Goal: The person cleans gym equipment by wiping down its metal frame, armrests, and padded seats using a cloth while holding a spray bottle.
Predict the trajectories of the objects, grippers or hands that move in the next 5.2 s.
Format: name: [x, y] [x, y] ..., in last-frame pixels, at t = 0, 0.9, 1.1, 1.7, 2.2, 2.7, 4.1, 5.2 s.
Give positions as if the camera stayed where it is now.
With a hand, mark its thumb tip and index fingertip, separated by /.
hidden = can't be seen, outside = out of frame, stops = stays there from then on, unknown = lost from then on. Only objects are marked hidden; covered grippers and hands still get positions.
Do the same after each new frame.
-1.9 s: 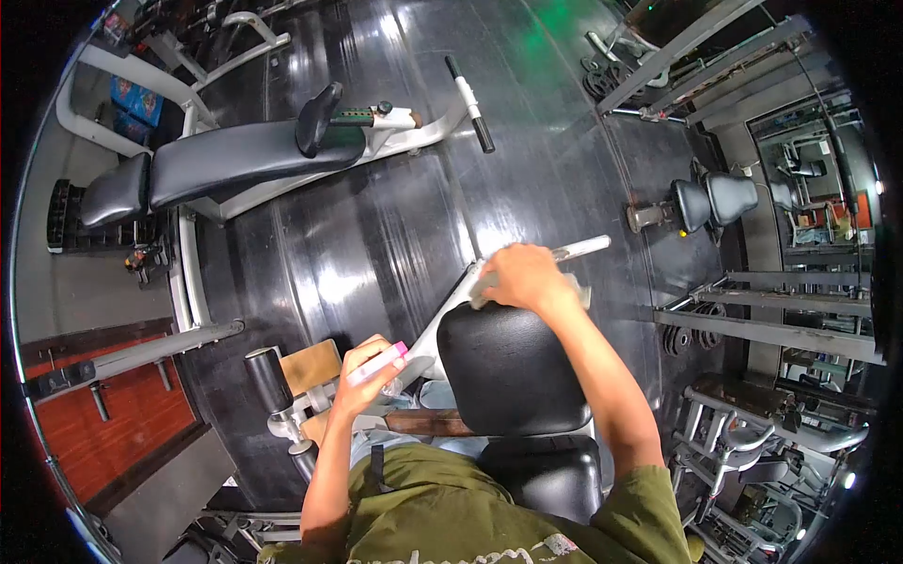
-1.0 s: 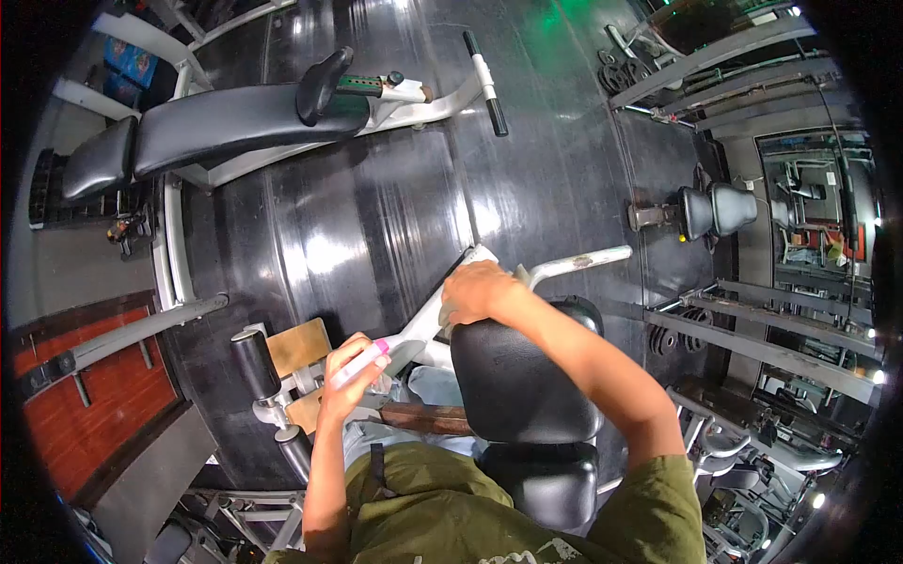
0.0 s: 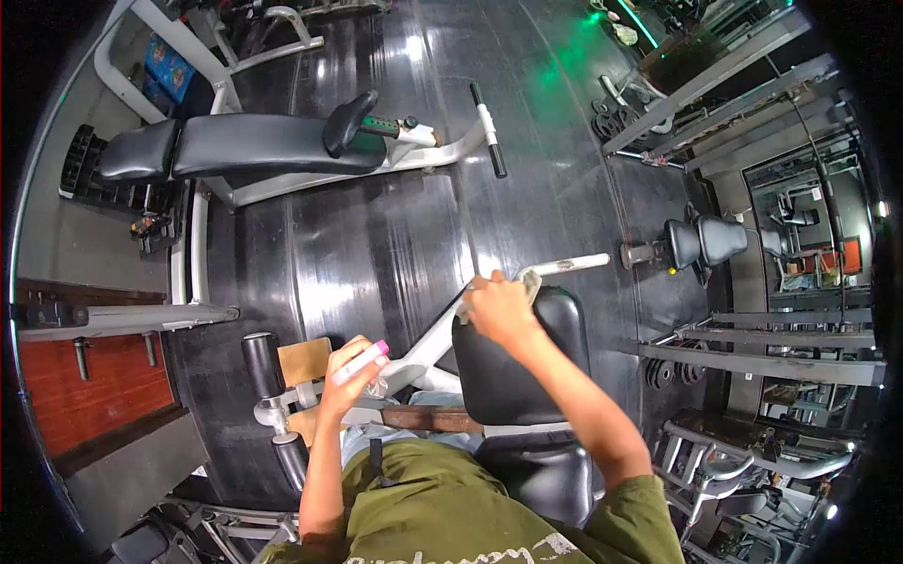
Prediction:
clear spray bottle with pink nozzle: [363, 365] [364, 418] [362, 428] [361, 439] [356, 436] [364, 439] [369, 435] [321, 436]
grey-beige cleaning cloth: [505, 290] [534, 344] [531, 354] [530, 387] [540, 388] [531, 406] [539, 424] [486, 360]
left hand: [383, 360]/[384, 360] [388, 416]/[385, 417] [386, 425]/[382, 426] [384, 438]/[379, 439] [378, 436]/[377, 437] [387, 441]/[385, 441] [390, 438]/[386, 438] [335, 430]/[337, 431]
right hand: [475, 305]/[477, 300] [507, 349]/[505, 339] [482, 349]/[484, 337] [483, 382]/[485, 373] [510, 392]/[511, 382] [527, 414]/[526, 402] [499, 437]/[502, 432] [454, 365]/[457, 360]

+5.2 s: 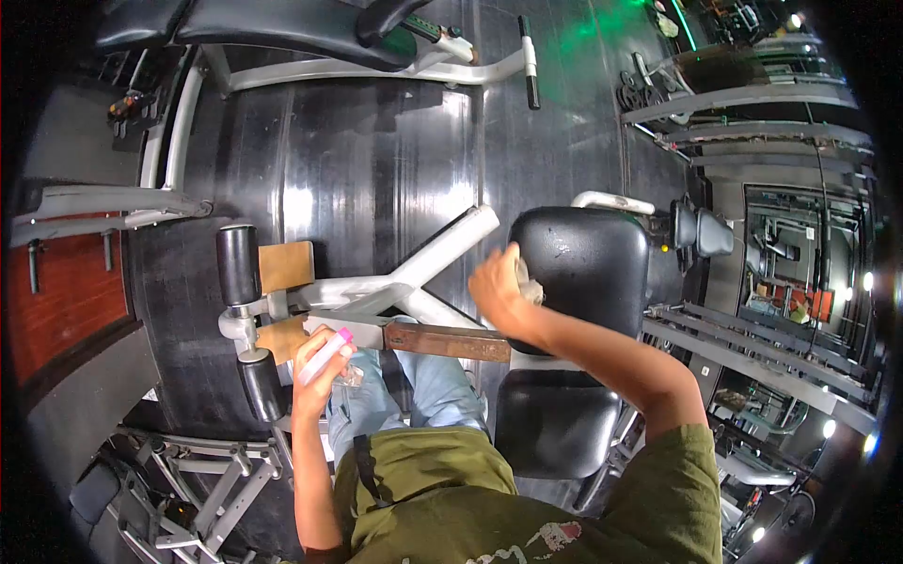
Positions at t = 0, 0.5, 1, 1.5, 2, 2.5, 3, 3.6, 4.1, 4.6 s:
clear spray bottle with pink nozzle: [327, 357] [340, 357] [402, 360] [552, 408] [579, 423] [546, 442] [547, 434] stops
grey-beige cleaning cloth: [525, 283] [530, 251] [588, 351] [655, 406] [649, 413] [614, 432] [621, 414] [627, 393] [627, 387] [585, 388]
left hand: [349, 349]/[350, 350] [365, 350]/[365, 349] [429, 363]/[423, 362] [571, 417]/[561, 408] [596, 424]/[583, 419] [563, 443]/[554, 437] [563, 440]/[553, 438] stops
right hand: [489, 284]/[491, 279] [511, 243]/[509, 237] [580, 355]/[584, 333] [654, 410]/[653, 390] [646, 417]/[646, 402] [610, 434]/[614, 423] [618, 415]/[620, 404] [625, 394]/[627, 382] [625, 388]/[626, 377] [582, 397]/[579, 386]

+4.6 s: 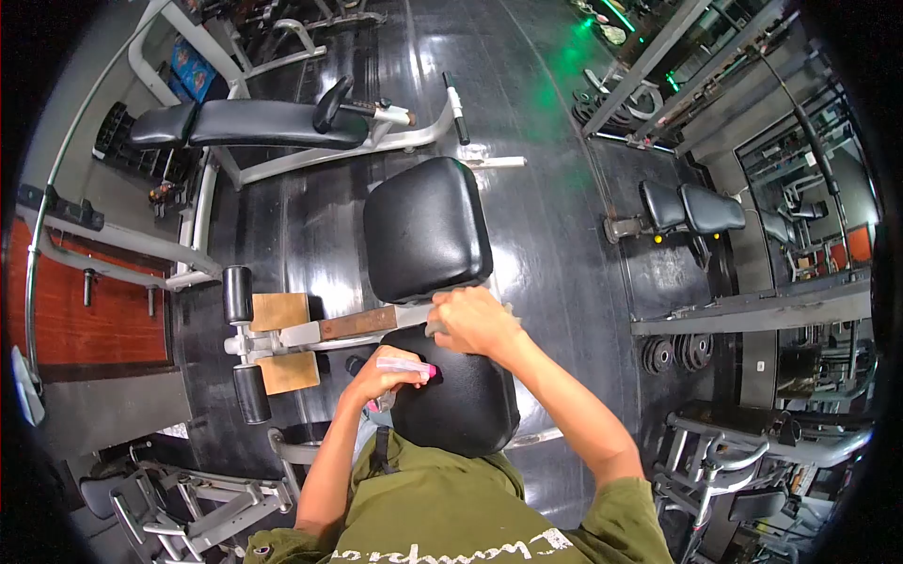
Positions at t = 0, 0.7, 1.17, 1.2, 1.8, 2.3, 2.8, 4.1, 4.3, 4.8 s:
clear spray bottle with pink nozzle: [404, 368] [376, 378] [361, 380] [362, 380] [357, 375] [351, 380] [348, 394] [300, 416] [298, 422] [316, 434]
grey-beige cleaning cloth: [446, 323] [481, 323] [434, 322] [428, 328] [442, 317] [439, 318] [410, 349] [411, 313] [387, 354] [397, 346]
left hand: [423, 374]/[422, 379] [399, 376]/[395, 377] [382, 373]/[377, 375] [383, 372]/[377, 374] [377, 367]/[370, 372] [371, 371]/[364, 378] [367, 386]/[363, 389] [314, 409]/[311, 410] [311, 412]/[309, 418] [329, 426]/[328, 428]
right hand: [443, 332]/[438, 321] [427, 349]/[425, 337] [434, 330]/[431, 319] [426, 333]/[424, 323] [443, 319]/[441, 312] [442, 313]/[448, 311] [409, 358]/[404, 351] [391, 349]/[390, 339] [392, 359]/[385, 355] [394, 373]/[389, 375]

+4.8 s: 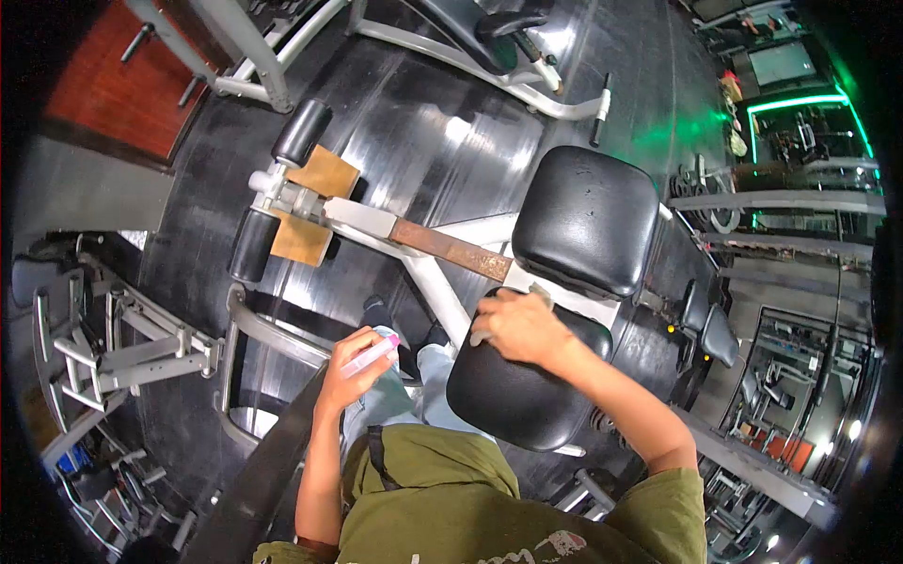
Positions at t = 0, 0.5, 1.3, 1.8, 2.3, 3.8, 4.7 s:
clear spray bottle with pink nozzle: [370, 357] [377, 400] [368, 416] [393, 414] [423, 418] [486, 406] [483, 401]
grey-beige cleaning cloth: [514, 307] [509, 275] [517, 317] [539, 331] [561, 331] [582, 401] [605, 374]
left hand: [394, 356]/[387, 356] [396, 390]/[390, 393] [387, 409]/[382, 409] [413, 404]/[407, 405] [448, 411]/[439, 410] [512, 402]/[501, 405] [506, 396]/[494, 402]
right hand: [495, 332]/[484, 330] [465, 315]/[469, 297] [479, 350]/[476, 342] [495, 376]/[486, 363] [514, 373]/[507, 363] [579, 405]/[576, 399] [599, 376]/[611, 360]

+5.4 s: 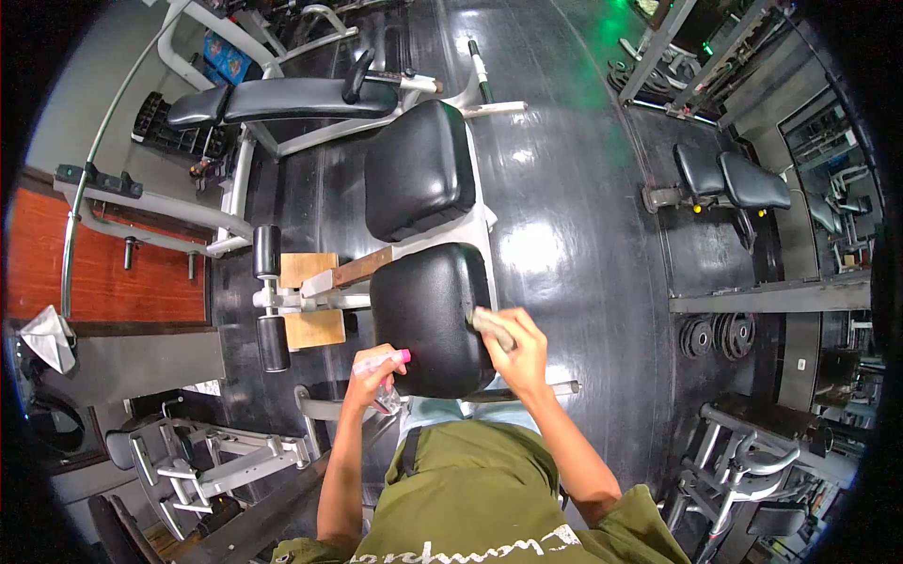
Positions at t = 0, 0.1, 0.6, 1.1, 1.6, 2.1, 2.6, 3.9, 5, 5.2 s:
clear spray bottle with pink nozzle: [381, 367] [382, 366] [384, 362] [388, 361] [424, 424] [418, 418] [407, 442] [419, 453] [424, 471] [425, 470]
grey-beige cleaning cloth: [492, 330] [495, 361] [460, 341] [441, 346] [431, 346] [420, 318] [421, 366] [376, 351] [381, 335] [378, 345]
left hand: [398, 354]/[401, 367] [398, 354]/[401, 367] [401, 351]/[403, 366] [405, 352]/[406, 365] [426, 402]/[434, 405] [412, 397]/[429, 405] [406, 424]/[416, 427] [412, 435]/[423, 433] [414, 455]/[429, 453] [414, 455]/[429, 452]
right hand: [488, 331]/[482, 309] [490, 365]/[483, 342] [454, 349]/[449, 333] [443, 355]/[433, 343] [433, 342]/[424, 339] [426, 327]/[415, 328] [427, 362]/[414, 369] [380, 348]/[373, 349] [391, 388]/[386, 376] [410, 387]/[400, 383]

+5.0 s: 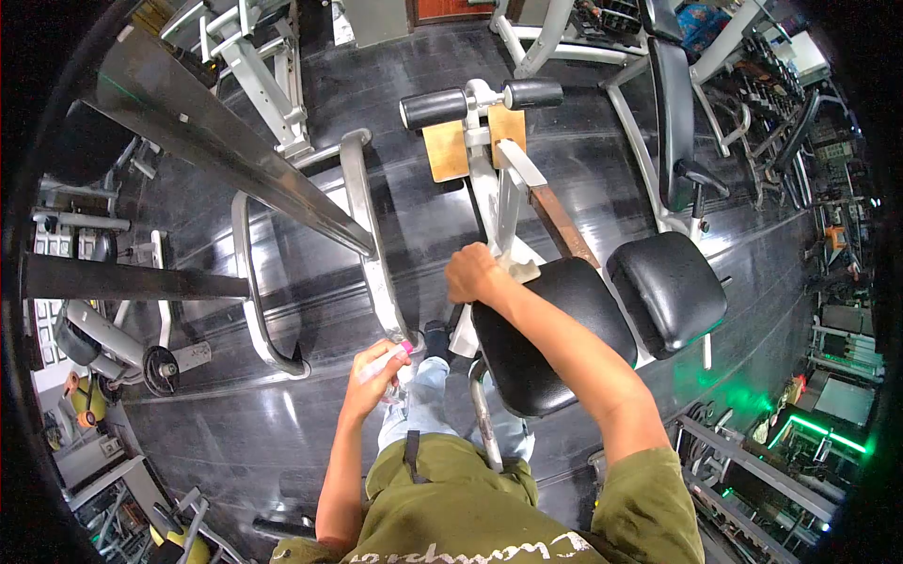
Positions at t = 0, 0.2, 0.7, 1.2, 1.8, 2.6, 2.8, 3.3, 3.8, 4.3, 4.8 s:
clear spray bottle with pink nozzle: [385, 364] [386, 364] [387, 365] [396, 388] [434, 465] [454, 470] [449, 443] [432, 449] [416, 448] [398, 456] [392, 444]
grey-beige cleaning cloth: [514, 268] [504, 267] [504, 279] [536, 358] [559, 384] [556, 433] [538, 437] [487, 403] [494, 433] [487, 422] [478, 368]
left hand: [405, 350]/[407, 363] [406, 350]/[408, 362] [406, 353]/[408, 364] [415, 374]/[420, 384] [451, 450]/[455, 449] [469, 447]/[470, 450] [471, 424]/[467, 430] [457, 433]/[451, 438] [433, 439]/[436, 440] [412, 448]/[418, 449] [408, 438]/[413, 436]
right hand: [454, 287]/[461, 275] [462, 311]/[461, 296] [458, 308]/[457, 301] [486, 402]/[486, 393] [513, 416]/[512, 410] [553, 436]/[555, 415] [533, 439]/[533, 422] [484, 403]/[485, 384] [491, 437]/[492, 420] [484, 428]/[485, 408] [473, 382]/[472, 360]

